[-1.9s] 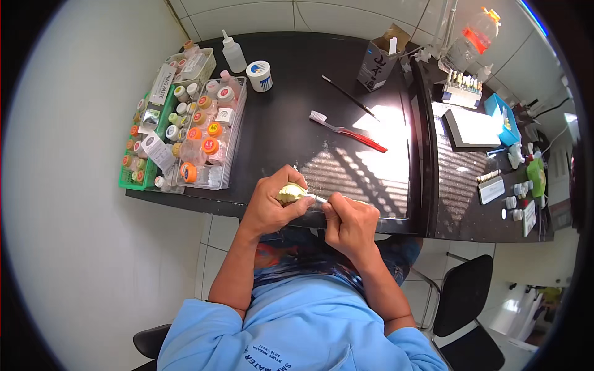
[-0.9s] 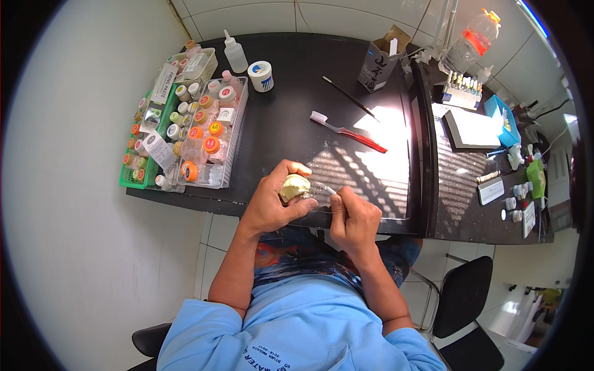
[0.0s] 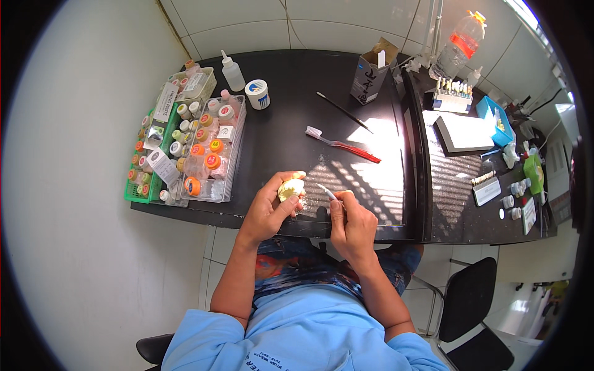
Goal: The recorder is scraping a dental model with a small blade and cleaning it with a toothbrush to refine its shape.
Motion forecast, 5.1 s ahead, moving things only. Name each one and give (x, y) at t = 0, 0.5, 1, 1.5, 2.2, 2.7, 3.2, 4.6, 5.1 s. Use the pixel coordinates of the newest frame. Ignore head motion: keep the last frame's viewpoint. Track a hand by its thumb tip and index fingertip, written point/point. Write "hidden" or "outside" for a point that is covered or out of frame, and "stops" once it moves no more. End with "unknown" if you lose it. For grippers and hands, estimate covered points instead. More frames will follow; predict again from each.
small metal scraping blade: (329, 194) (331, 199) (319, 200) (318, 201) (322, 199) (324, 198) (317, 204) (306, 206) (308, 207)
left hand: (297, 197)/(302, 175) (303, 196)/(303, 181) (304, 199)/(305, 180) (300, 201)/(302, 177) (305, 207)/(300, 174) (306, 208)/(300, 173) (296, 218)/(287, 182) (295, 217)/(291, 182) (296, 216)/(291, 185)
right hand: (333, 199)/(335, 200) (332, 204)/(335, 201) (326, 212)/(324, 195) (326, 215)/(322, 199) (326, 209)/(327, 198) (329, 209)/(329, 198) (328, 215)/(324, 202) (331, 222)/(315, 207) (333, 223)/(316, 208)

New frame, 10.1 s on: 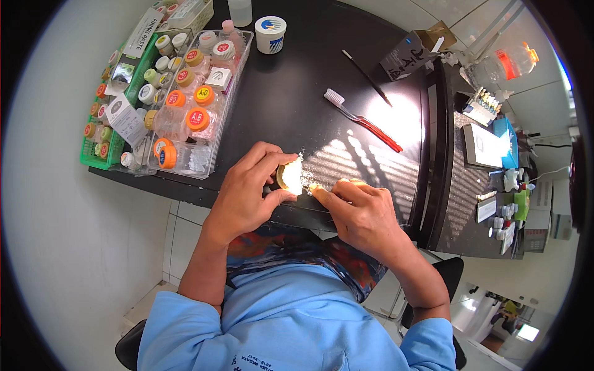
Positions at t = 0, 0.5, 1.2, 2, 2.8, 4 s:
pale yellow dental model: (290, 175) (290, 176) (289, 175) (290, 175) (289, 175) (337, 103)
small metal scraping blade: (308, 189) (307, 188) (310, 187) (310, 188) (309, 188) (417, 94)
left hand: (292, 198)/(295, 156) (292, 198)/(295, 158) (292, 196)/(293, 157) (293, 198)/(295, 157) (292, 196)/(294, 158) (348, 126)/(344, 79)
right hand: (336, 209)/(320, 192) (336, 208)/(319, 192) (336, 206)/(320, 190) (336, 207)/(319, 190) (336, 206)/(320, 192) (417, 105)/(421, 90)

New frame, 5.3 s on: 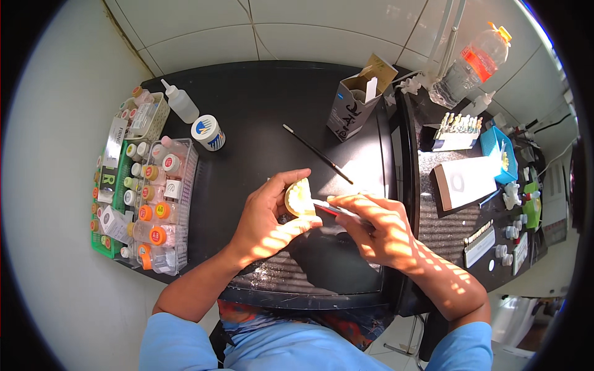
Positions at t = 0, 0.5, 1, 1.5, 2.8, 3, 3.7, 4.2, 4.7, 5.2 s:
small metal scraping blade: (332, 208) (326, 215) (324, 212) (322, 213) (321, 213) (320, 212) (320, 213) (319, 212) (324, 217) (323, 220)
left hand: (316, 222)/(309, 174) (315, 219)/(302, 176) (316, 221)/(303, 178) (314, 220)/(301, 178) (316, 223)/(299, 177) (315, 223)/(298, 177) (315, 220)/(297, 179) (315, 222)/(295, 176) (312, 227)/(314, 175) (313, 228)/(314, 181)
right hand: (342, 216)/(336, 200) (342, 225)/(332, 207) (344, 222)/(332, 207) (342, 223)/(329, 205) (341, 225)/(329, 206) (343, 224)/(329, 206) (341, 226)/(327, 211) (345, 223)/(332, 210) (342, 228)/(332, 212) (339, 229)/(331, 216)

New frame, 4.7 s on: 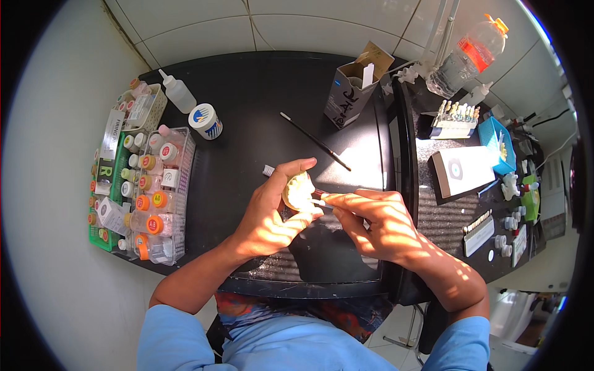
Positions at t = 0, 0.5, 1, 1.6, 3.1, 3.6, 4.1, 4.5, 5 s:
left hand: (311, 215)/(312, 161) (311, 215)/(311, 167) (311, 214)/(305, 165) (312, 214)/(305, 163) (310, 211)/(304, 169) (311, 212)/(300, 165) (314, 210)/(299, 163) (312, 214)/(301, 166) (315, 211)/(302, 167)

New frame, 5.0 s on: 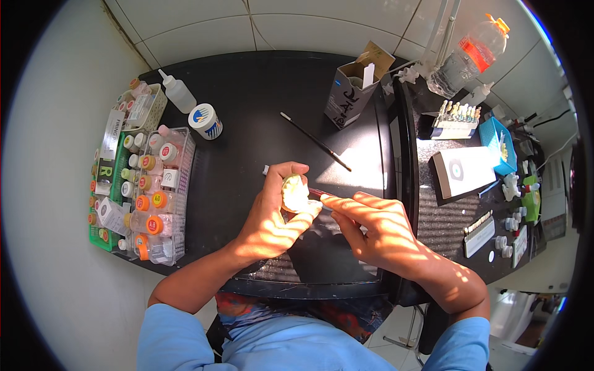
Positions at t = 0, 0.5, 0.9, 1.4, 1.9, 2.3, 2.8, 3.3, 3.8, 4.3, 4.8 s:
left hand: (315, 212)/(302, 167) (311, 211)/(301, 166) (312, 211)/(304, 167) (316, 216)/(305, 171) (315, 211)/(308, 174) (318, 211)/(311, 176) (314, 218)/(316, 181) (314, 218)/(309, 174) (314, 219)/(309, 173) (318, 213)/(310, 174) (311, 220)/(314, 178)
right hand: (337, 217)/(328, 200) (338, 215)/(327, 201) (338, 216)/(329, 199) (338, 216)/(326, 201) (340, 218)/(328, 205) (342, 223)/(328, 206) stops

